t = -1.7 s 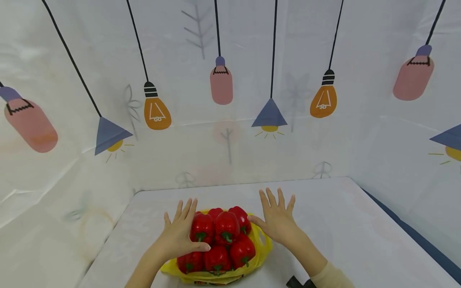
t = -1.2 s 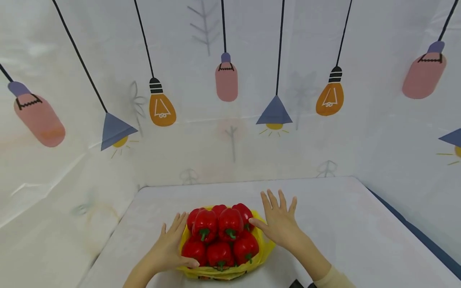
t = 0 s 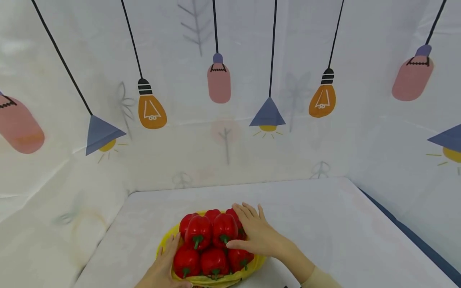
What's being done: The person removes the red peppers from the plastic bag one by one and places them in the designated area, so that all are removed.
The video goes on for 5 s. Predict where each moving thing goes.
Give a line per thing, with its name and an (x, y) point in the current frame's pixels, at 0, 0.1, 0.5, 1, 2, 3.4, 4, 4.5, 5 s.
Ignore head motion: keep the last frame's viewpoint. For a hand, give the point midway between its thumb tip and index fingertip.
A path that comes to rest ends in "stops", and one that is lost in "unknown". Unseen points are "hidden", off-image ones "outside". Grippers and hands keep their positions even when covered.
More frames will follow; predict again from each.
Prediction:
red bell pepper: (225, 230) (225, 230) (225, 230) (223, 226) (232, 206) (259, 199) (276, 196) (281, 196) (278, 205)
right hand: (231, 226) (226, 228) (217, 227) (217, 227) (225, 208) (252, 200) (271, 198) (276, 199) (274, 207)

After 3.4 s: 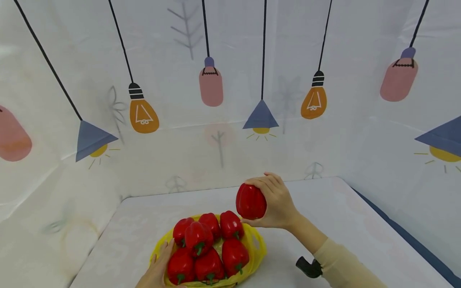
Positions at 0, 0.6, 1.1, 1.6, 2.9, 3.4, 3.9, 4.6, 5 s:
red bell pepper: (251, 202) (267, 197) (273, 198) (271, 207) (269, 216) stops
right hand: (245, 202) (263, 199) (269, 200) (267, 209) (266, 215) (268, 214) (265, 211) (251, 200) (235, 208)

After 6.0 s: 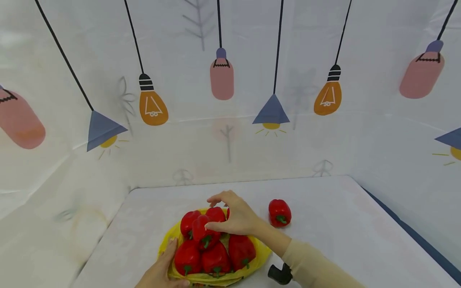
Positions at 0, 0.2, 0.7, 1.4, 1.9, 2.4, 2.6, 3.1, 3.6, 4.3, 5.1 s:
red bell pepper: (205, 231) (205, 231) (203, 230) (203, 230) (218, 219) (231, 208) (235, 206) (244, 203) (259, 199) (277, 199) (295, 205)
right hand: (206, 217) (198, 222) (194, 227) (195, 232) (210, 221) (222, 210) (226, 208) (237, 205) (251, 201) (270, 199) (288, 205)

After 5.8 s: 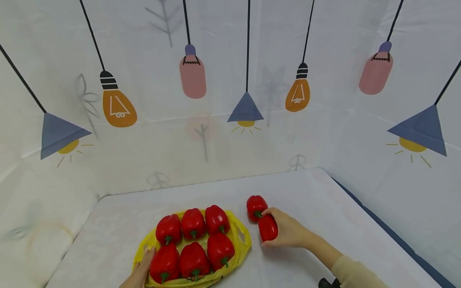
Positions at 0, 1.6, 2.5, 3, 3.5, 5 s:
right hand: (263, 232) (257, 233) (254, 210) (243, 208) (228, 209) (195, 233)

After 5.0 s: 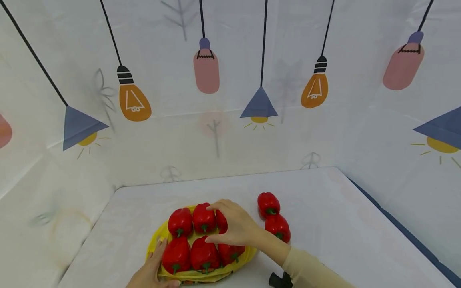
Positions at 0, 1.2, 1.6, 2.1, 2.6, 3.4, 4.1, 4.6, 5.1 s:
red bell pepper: (231, 250) (227, 247) (227, 245) (227, 226) (232, 217) (242, 213) (263, 208) (274, 215) (282, 226)
right hand: (205, 228) (219, 255) (218, 252) (219, 229) (223, 220) (235, 214) (257, 209) (268, 215) (276, 228)

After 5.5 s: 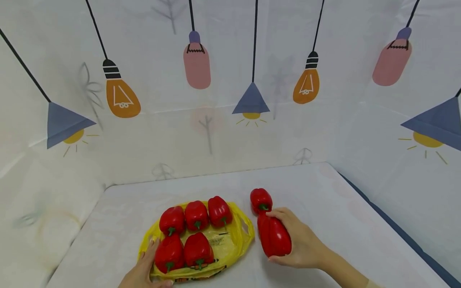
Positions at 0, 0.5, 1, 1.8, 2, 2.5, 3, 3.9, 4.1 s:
red bell pepper: (276, 238) (274, 256) (275, 262) (275, 274) stops
right hand: (268, 240) (267, 263) (265, 267) (253, 243) (244, 240) (215, 240) (192, 235) (189, 247) (189, 251)

